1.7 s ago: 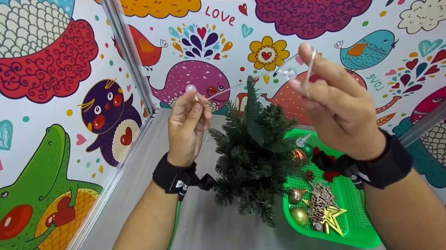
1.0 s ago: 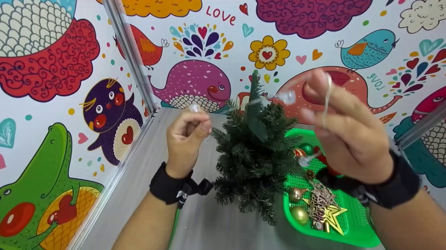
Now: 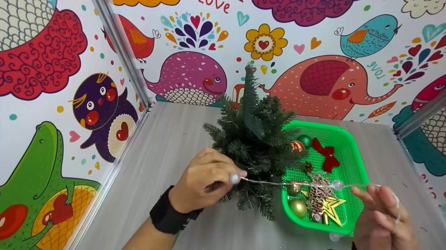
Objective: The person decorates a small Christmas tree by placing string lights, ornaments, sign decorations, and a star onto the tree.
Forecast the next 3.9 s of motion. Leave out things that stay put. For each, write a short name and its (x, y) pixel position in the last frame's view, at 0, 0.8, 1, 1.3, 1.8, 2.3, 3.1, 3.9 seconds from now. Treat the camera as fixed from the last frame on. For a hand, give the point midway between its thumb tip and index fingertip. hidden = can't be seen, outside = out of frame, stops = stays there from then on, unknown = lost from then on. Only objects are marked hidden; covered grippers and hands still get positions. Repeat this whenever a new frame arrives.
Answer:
clear bulb string lights: (303, 184) (298, 170) (298, 168) (297, 166) (278, 169) stops
left hand: (237, 182) (245, 176) (242, 174) (244, 176) (192, 134) (205, 98) (243, 101) (224, 96)
right hand: (381, 225) (366, 173) (366, 165) (353, 148) (310, 109) (277, 95) (256, 105) (267, 101)

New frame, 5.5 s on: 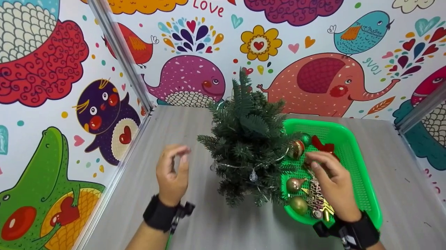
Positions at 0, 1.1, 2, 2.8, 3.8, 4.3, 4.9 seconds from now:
red and gold striped ball: (296, 148) (296, 148) (294, 152) (294, 152) (319, 203) (289, 219) (265, 243)
left hand: (190, 154) (239, 218) (237, 215) (239, 213) (272, 238) (268, 236) (265, 234)
right hand: (309, 165) (297, 190) (287, 159) (293, 160) (308, 200) (281, 220) (260, 241)

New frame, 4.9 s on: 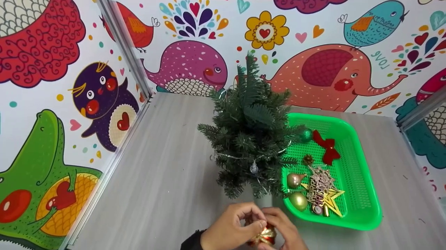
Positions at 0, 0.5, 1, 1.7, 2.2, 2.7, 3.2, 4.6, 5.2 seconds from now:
red and gold striped ball: (263, 235) (260, 225) (258, 215) (260, 208) (259, 205) (259, 205) (256, 202) stops
rose-gold teardrop ornament: (295, 180) (295, 180) (295, 180) (295, 180) (295, 180) (295, 180) (295, 180) (310, 167) (290, 221)
left hand: (263, 226) (261, 225) (257, 210) (258, 186) (256, 189) (257, 194) (250, 203) (245, 218) (269, 226)
right hand: (257, 232) (258, 228) (264, 208) (269, 194) (267, 191) (268, 194) (309, 162) (302, 174) (290, 223)

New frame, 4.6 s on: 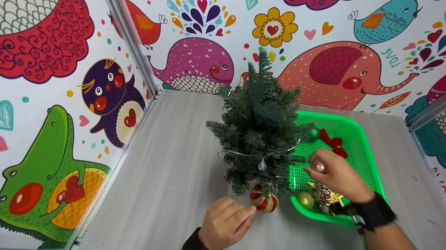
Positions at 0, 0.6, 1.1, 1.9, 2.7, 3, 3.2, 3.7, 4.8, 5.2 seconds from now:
rose-gold teardrop ornament: (318, 165) (299, 219) (306, 217) (283, 227) (272, 225) (265, 241) (255, 218) (259, 204) (253, 185) (255, 185)
left hand: (253, 215) (277, 224) (267, 211) (261, 217) (261, 222) (262, 222) (261, 217) (260, 194) (249, 161) (252, 165)
right hand: (309, 173) (298, 221) (307, 218) (271, 225) (265, 226) (265, 225) (264, 220) (269, 193) (261, 162) (262, 168)

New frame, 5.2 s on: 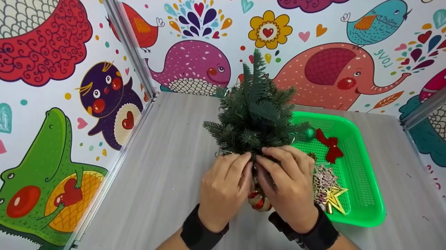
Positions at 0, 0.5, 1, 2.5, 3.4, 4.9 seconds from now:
small pine cone: hidden hidden (311, 159) (314, 181) (295, 190) (298, 167)
left hand: (249, 163) (235, 182) (230, 192) (281, 217) (289, 221) (279, 167)
right hand: (258, 166) (309, 140) (305, 160) (300, 186) (285, 192) (284, 165)

